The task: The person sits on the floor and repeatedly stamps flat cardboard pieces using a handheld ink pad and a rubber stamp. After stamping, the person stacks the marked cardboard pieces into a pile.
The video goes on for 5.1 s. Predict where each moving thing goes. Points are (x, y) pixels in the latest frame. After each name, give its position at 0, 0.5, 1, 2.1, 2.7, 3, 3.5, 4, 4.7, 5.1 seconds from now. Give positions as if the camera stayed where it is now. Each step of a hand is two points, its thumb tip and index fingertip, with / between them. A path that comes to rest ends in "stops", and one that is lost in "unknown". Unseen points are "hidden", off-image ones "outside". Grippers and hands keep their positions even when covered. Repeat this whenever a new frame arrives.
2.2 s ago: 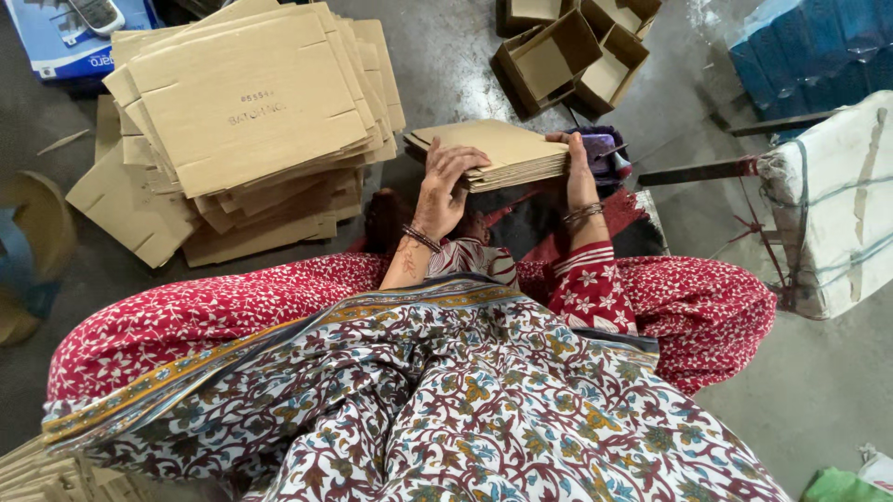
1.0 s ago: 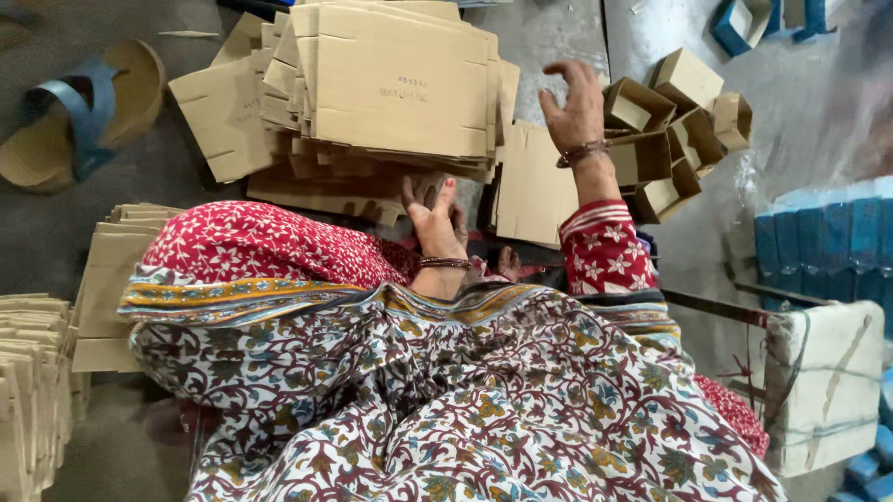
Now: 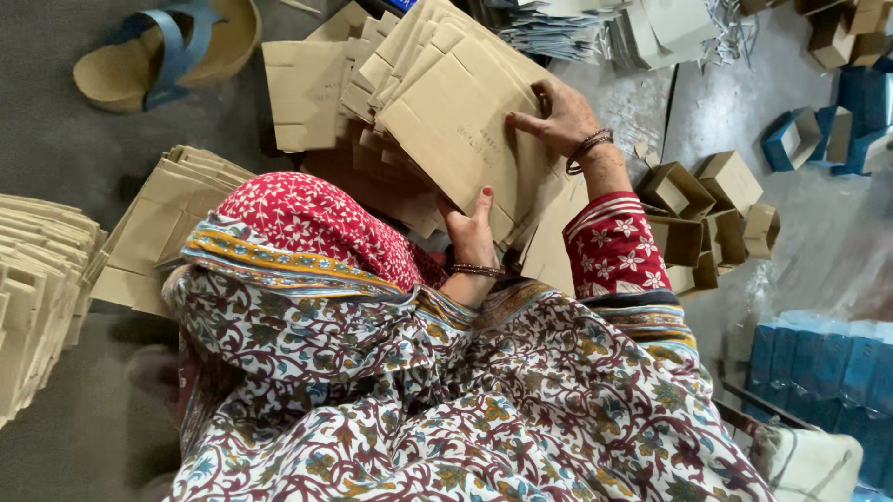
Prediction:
bundle of flat brown cardboard pieces: (463, 125) (474, 104) (610, 135) (601, 169) (616, 249) (622, 237) (579, 235) (564, 241) stops
bundle of flat brown cardboard pieces: hidden hidden (476, 117) (476, 117) (476, 117) (476, 117) (476, 117) (476, 117) (461, 122) (498, 108)
left hand: (486, 191)/(461, 184) (487, 179)/(462, 180) (511, 167)/(496, 139) (514, 181)/(511, 161) (565, 249)/(585, 250) (494, 205)/(484, 172) (469, 196)/(428, 165) (468, 195)/(438, 185) (460, 186)/(447, 195) (468, 182)/(444, 157)
right hand: (510, 119)/(534, 88) (534, 113)/(556, 74) (615, 138)/(684, 72) (614, 172)/(625, 146) (668, 313)/(674, 272) (631, 296)/(648, 276) (591, 273)/(608, 261) (541, 103)/(562, 62) (509, 128)/(530, 99) (557, 115)/(589, 50)

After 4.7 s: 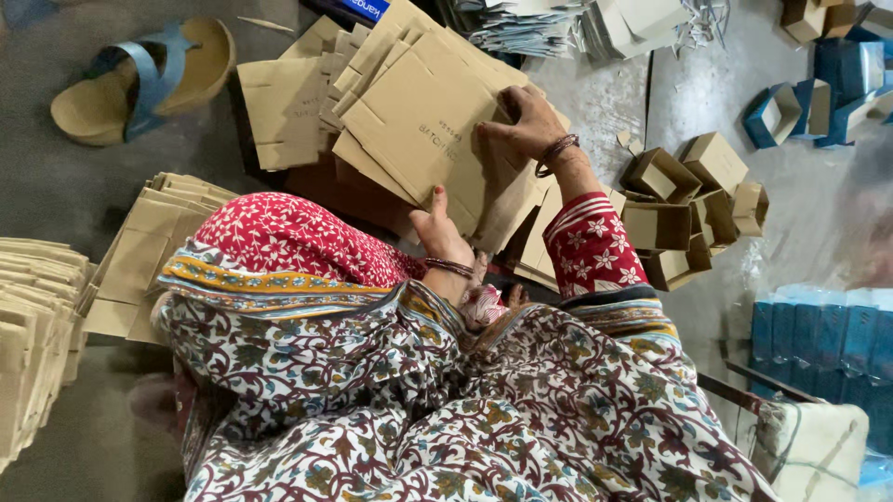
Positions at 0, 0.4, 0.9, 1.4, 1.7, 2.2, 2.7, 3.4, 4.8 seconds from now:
bundle of flat brown cardboard pieces: (435, 125) (467, 111) (564, 129) (521, 130) (519, 138) (639, 226) (662, 237) (604, 240) (616, 221)
left hand: (442, 188)/(431, 199) (447, 184)/(422, 161) (472, 149)/(452, 118) (445, 160)/(418, 118) (441, 164)/(411, 123) (534, 209)/(540, 187) (589, 206)/(620, 197) (532, 235)/(549, 222) (483, 202)/(443, 177)
right hand: (486, 127)/(504, 96) (528, 111)/(555, 44) (560, 130)/(578, 72) (553, 132)/(580, 77) (553, 143)/(576, 88) (640, 216)/(667, 194) (641, 261)/(669, 250) (608, 283)/(612, 255) (491, 104)/(489, 71)

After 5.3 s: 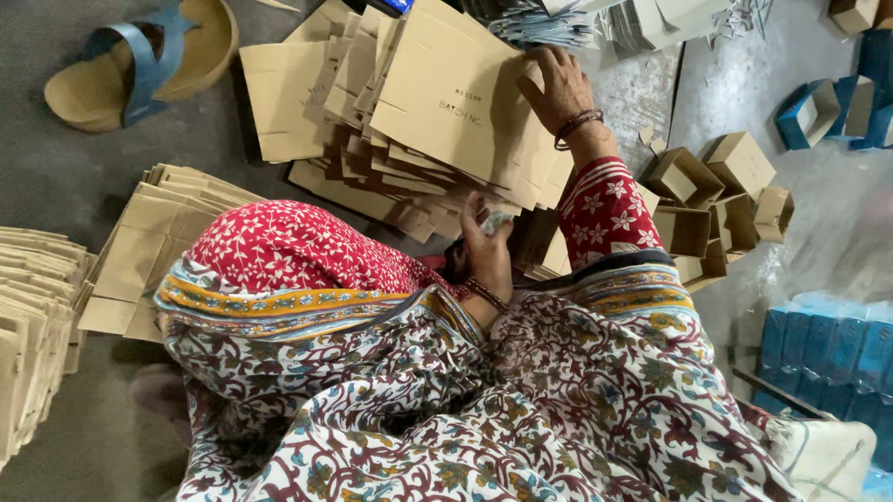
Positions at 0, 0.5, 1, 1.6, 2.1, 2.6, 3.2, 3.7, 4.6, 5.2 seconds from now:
bundle of flat brown cardboard pieces: (458, 100) (440, 114) (441, 127) (573, 97) (562, 145) (550, 152) (727, 257) (624, 246) (640, 232) (640, 232)
bundle of flat brown cardboard pieces: hidden hidden hidden hidden (482, 85) (482, 85) (482, 85) (482, 85) (485, 103) (457, 141)
left hand: (509, 222)/(475, 191) (476, 191)/(467, 197) (447, 182)/(429, 184) (477, 137)/(436, 87) (476, 157)/(449, 110) (465, 148)/(457, 106) (618, 210)/(657, 205) (542, 242)/(570, 234) (489, 211)/(448, 199) (464, 191)/(451, 204)
right hand: (519, 79)/(527, 49) (487, 99)/(510, 46) (494, 118)/(511, 93) (599, 133)/(620, 73) (589, 161)/(617, 104) (563, 154)/(574, 121) (698, 260)/(726, 241) (609, 288)/(615, 256) (532, 105)/(546, 59) (480, 141)/(498, 85)

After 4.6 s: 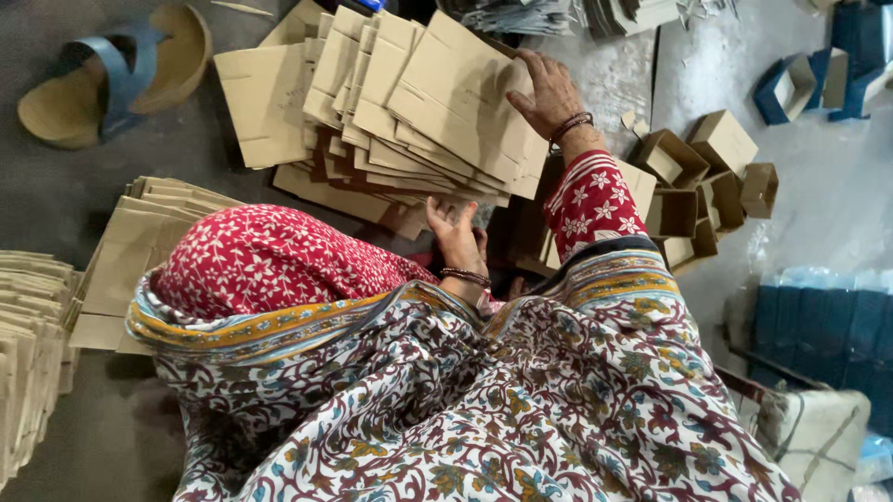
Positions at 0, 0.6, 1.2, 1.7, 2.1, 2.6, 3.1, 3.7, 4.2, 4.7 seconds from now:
bundle of flat brown cardboard pieces: (463, 98) (439, 137) (457, 107) (491, 113) (508, 124) (493, 121) (616, 192) (614, 222) stops
bundle of flat brown cardboard pieces: hidden hidden hidden (416, 78) (416, 78) (416, 78) (416, 78) (416, 78) (416, 78) (424, 122)
left hand: (475, 205)/(434, 196) (449, 186)/(438, 200) (448, 173)/(400, 162) (438, 126)/(396, 89) (436, 136)/(413, 93) (434, 135)/(416, 97) (512, 163)/(522, 137) (553, 218)/(581, 207) (475, 205)/(442, 184) (447, 194)/(417, 200)
right hand: (511, 97)/(522, 50) (462, 136)/(476, 79) (511, 136)/(522, 84) (514, 122)/(538, 84) (526, 131)/(554, 88) (531, 133)/(541, 95) (619, 190)/(637, 168) (629, 262)/(629, 245) (615, 208)/(613, 185) (458, 104)/(464, 52)

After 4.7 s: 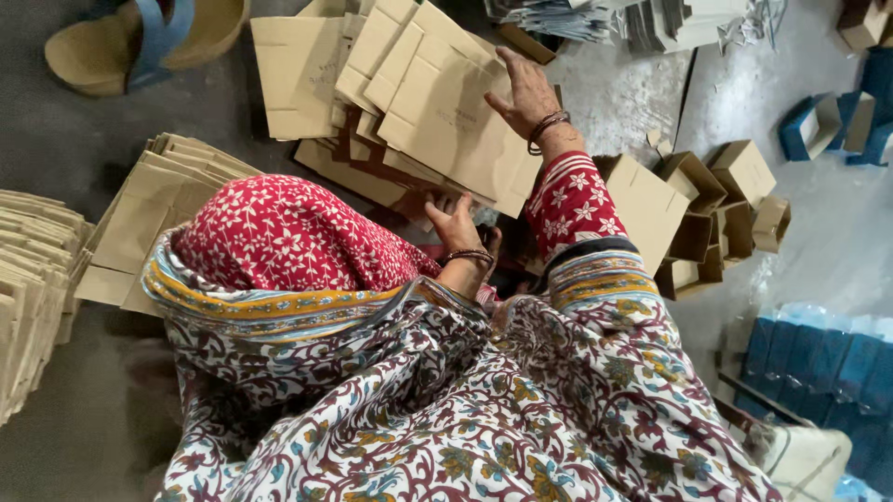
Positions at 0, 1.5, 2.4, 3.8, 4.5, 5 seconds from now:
bundle of flat brown cardboard pieces: (453, 114) (525, 135) (708, 218) (641, 225) stops
bundle of flat brown cardboard pieces: hidden (458, 92) (458, 92) (454, 100) (438, 131) (487, 101)
left hand: (463, 190)/(432, 192) (465, 144)/(429, 114) (634, 183)/(663, 178) (478, 202)/(448, 200) (449, 185)/(428, 200) (455, 161)/(421, 148)
right hand: (485, 100)/(499, 48) (546, 139)/(568, 107) (714, 235)/(734, 220) (515, 104)/(522, 56) (481, 156)/(492, 96) (534, 141)/(571, 89)

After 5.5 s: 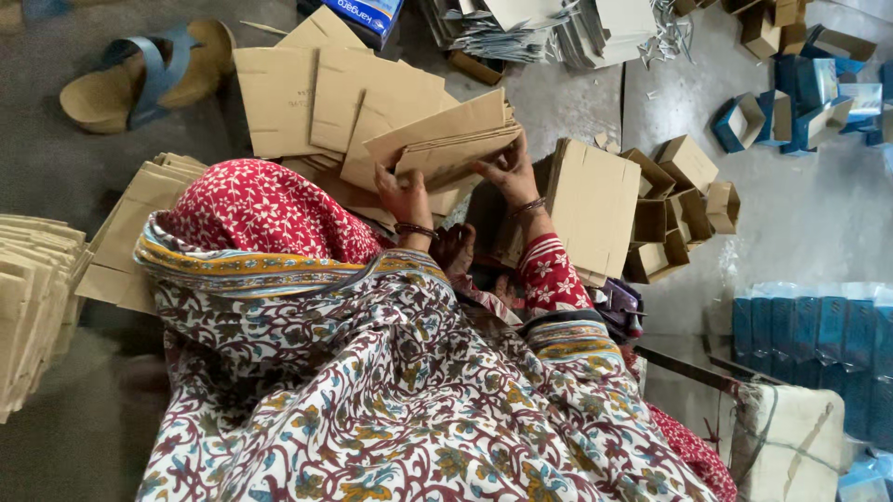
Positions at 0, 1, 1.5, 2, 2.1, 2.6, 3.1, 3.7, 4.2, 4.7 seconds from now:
bundle of flat brown cardboard pieces: (446, 139) (466, 153) (557, 164) (602, 211) (599, 209) (602, 218) stops
flat brown cardboard pieces: (391, 119) (391, 119) (391, 119) (391, 119) (391, 119) (391, 119) (391, 119) (391, 119) (407, 162) (408, 162)
left hand: (415, 171)/(399, 149) (424, 169)/(404, 146) (491, 163)/(489, 149) (548, 216)/(583, 208) (534, 218)/(569, 212) (578, 209)/(556, 162) (535, 196)/(524, 162) (409, 244)/(381, 230) (417, 257)/(403, 257) (393, 258)/(398, 258)
right hand: (480, 164)/(507, 118) (481, 176)/(499, 147) (571, 182)/(567, 158) (626, 235)/(635, 214) (610, 240)/(630, 217) (604, 252)/(619, 228) (594, 242)/(640, 231) (519, 210)/(533, 178) (423, 143)/(431, 103) (362, 125)/(381, 58)

